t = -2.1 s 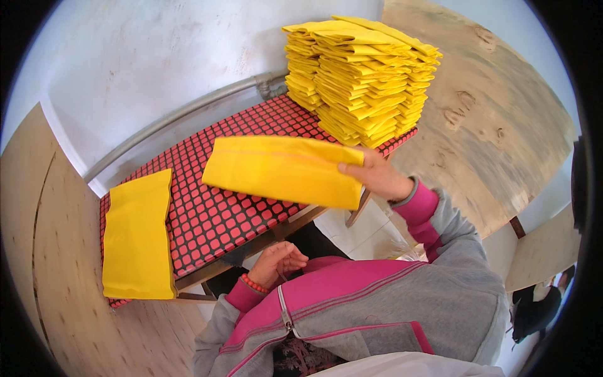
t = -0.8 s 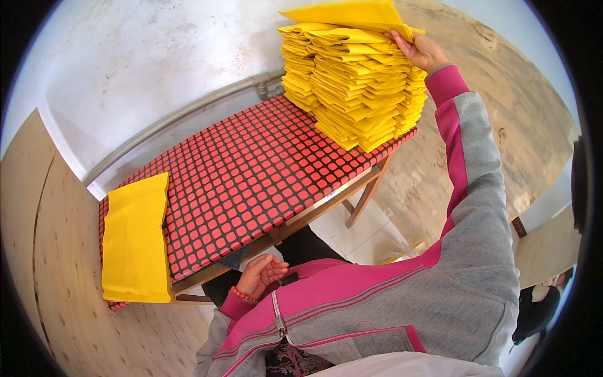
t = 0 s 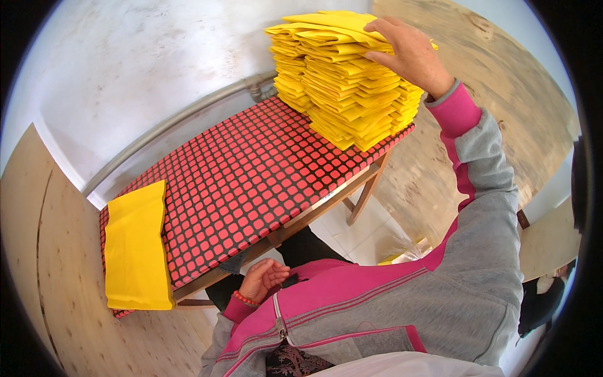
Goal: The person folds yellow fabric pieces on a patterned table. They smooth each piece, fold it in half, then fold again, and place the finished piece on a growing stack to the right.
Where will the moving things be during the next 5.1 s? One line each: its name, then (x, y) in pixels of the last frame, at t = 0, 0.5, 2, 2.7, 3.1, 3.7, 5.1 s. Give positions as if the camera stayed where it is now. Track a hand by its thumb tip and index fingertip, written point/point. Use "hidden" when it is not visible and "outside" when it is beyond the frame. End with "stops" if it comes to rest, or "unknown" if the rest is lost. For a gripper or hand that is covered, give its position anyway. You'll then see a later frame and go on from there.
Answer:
folded yellow fabric piece: (347, 24) (341, 22) (356, 33) hidden hidden hidden hidden
flat yellow fabric sheets: (137, 248) (137, 248) (137, 248) (137, 248) (137, 248) (137, 248) (145, 231)
left hand: (268, 259)/(277, 265) (282, 251)/(291, 253) (324, 25)/(319, 33) (285, 13)/(283, 11) (151, 184)/(171, 158) (185, 340)/(188, 332) (146, 295)/(150, 287)
right hand: (371, 49)/(372, 27) (361, 27)/(363, 21) (379, 65)/(372, 41) (359, 198)/(355, 177) (298, 264)/(297, 264) (245, 253)/(241, 250) (153, 297)/(149, 294)

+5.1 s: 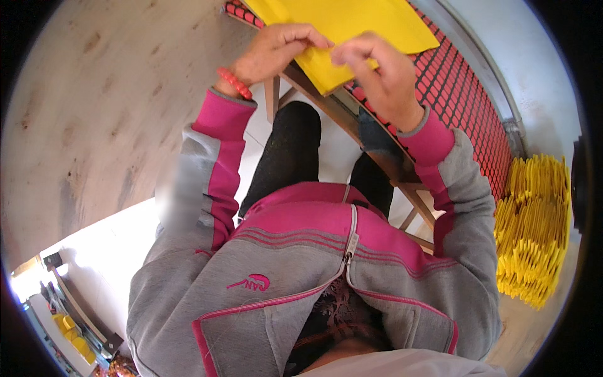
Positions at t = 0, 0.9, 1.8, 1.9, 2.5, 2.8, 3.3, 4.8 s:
flat yellow fabric sheets: (349, 19) (360, 37) (367, 32) (367, 32) (364, 34) (367, 32) (365, 31) (331, 48)
left hand: (307, 43)/(324, 47) (300, 60)/(313, 58) (319, 63)/(312, 68) (319, 62)/(313, 68) (315, 71)/(312, 66) (316, 63)/(312, 63) (315, 62)/(310, 64) (318, 69)/(316, 64)
right hand: (342, 63)/(341, 55) (329, 88)/(328, 77) (331, 83)/(339, 71) (331, 83)/(337, 72) (333, 79)/(341, 70) (330, 88)/(334, 74) (331, 87)/(333, 78) (339, 62)/(342, 55)

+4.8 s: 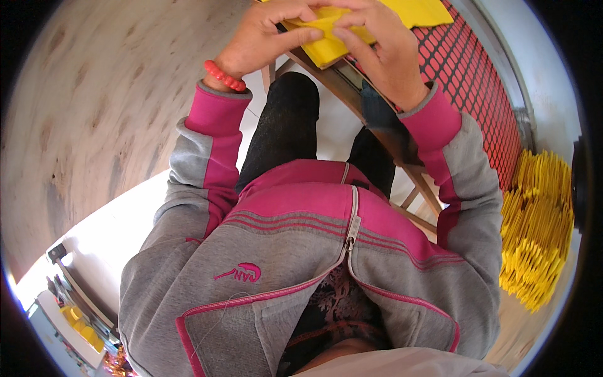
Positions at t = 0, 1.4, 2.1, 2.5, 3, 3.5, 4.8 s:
flat yellow fabric sheets: (332, 17) (356, 5) (353, 9) (343, 10) (329, 13) (324, 13) (320, 13)
left hand: (315, 37)/(313, 31) (311, 33)/(310, 28) (302, 9)/(301, 12) (294, 36)/(303, 25) (307, 26)/(299, 25) (307, 27)/(302, 24) (309, 33)/(303, 27)
right hand: (340, 29)/(344, 21) (376, 127)/(384, 123) (332, 68)/(334, 51) (334, 55)/(335, 45) (334, 56)/(341, 45) (333, 54)/(340, 45) (336, 50)/(345, 41)

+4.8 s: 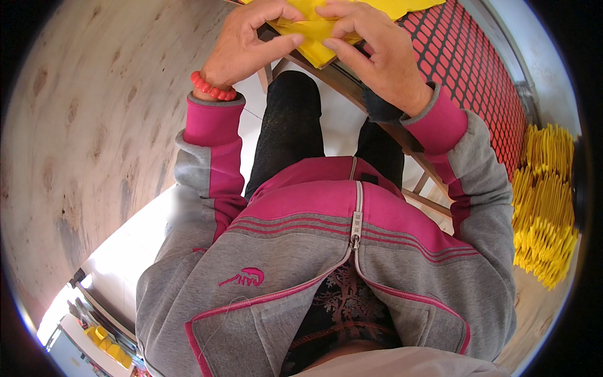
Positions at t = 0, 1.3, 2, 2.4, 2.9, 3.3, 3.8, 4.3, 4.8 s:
flat yellow fabric sheets: (311, 11) (312, 19) (314, 17) (316, 16) (315, 16) (321, 28) (334, 17) (332, 14) (317, 12)
left hand: (303, 34)/(295, 28) (302, 27)/(295, 28) (290, 27)/(295, 29) (291, 44)/(299, 34) (301, 42)/(305, 38) (292, 16)/(286, 17) (285, 24)/(294, 27) (287, 26)/(300, 27) (290, 28)/(301, 27)
right hand: (332, 48)/(341, 38) (329, 71)/(338, 52) (328, 64)/(331, 53) (329, 57)/(335, 44) (333, 52)/(338, 40) (361, 135)/(361, 121) (385, 125)/(386, 116) (379, 127)/(382, 123) (335, 65)/(334, 54)

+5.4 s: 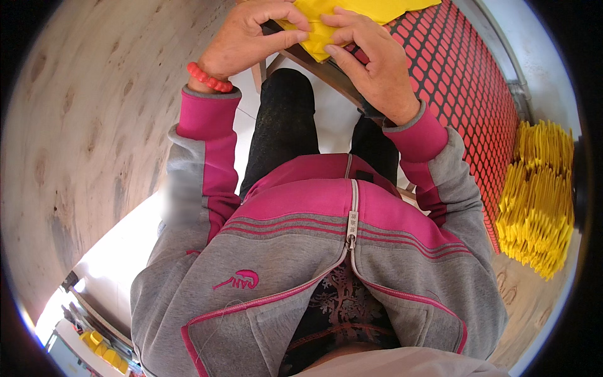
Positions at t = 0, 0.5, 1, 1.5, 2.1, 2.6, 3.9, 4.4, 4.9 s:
flat yellow fabric sheets: (317, 11) (314, 12) (316, 8) (316, 8) (320, 14) (319, 13) (323, 15) (323, 14) (319, 34)
left hand: (299, 37)/(301, 31) (303, 29)/(293, 30) (301, 31)/(292, 29) (291, 25)/(291, 24) (304, 28)/(295, 27) (306, 37)/(301, 31) (306, 28)/(297, 28) (310, 34)/(304, 31) (296, 15)/(291, 13)
right hand: (334, 50)/(339, 40) (331, 55)/(337, 43) (331, 52)/(340, 43) (332, 51)/(337, 43) (333, 51)/(338, 41) (334, 51)/(341, 40) (334, 51)/(345, 39) (336, 46)/(343, 37) (346, 140)/(349, 127)

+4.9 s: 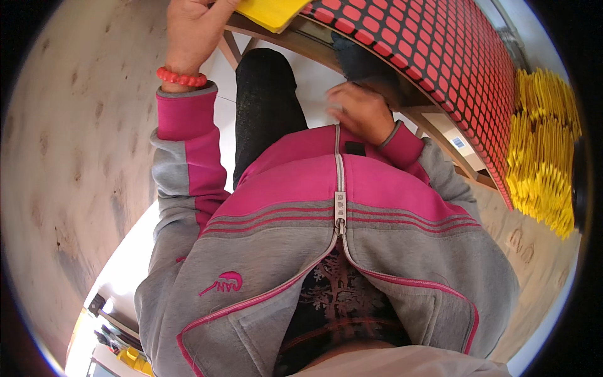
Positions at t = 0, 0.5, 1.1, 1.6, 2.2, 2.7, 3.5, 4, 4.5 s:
flat yellow fabric sheets: (271, 5) outside outside outside outside stops
left hand: outside (242, 1)/(249, 1) outside (252, 6)/(253, 2) outside outside/(241, 0) outside (250, 11)/(250, 4) (249, 18)/(251, 2)
right hand: (331, 109)/(331, 96) (365, 83)/(372, 79) (286, 24)/(286, 13) (286, 20)/(292, 5) (289, 19)/(293, 9) (290, 17)/outside (291, 18)/(294, 2) stops

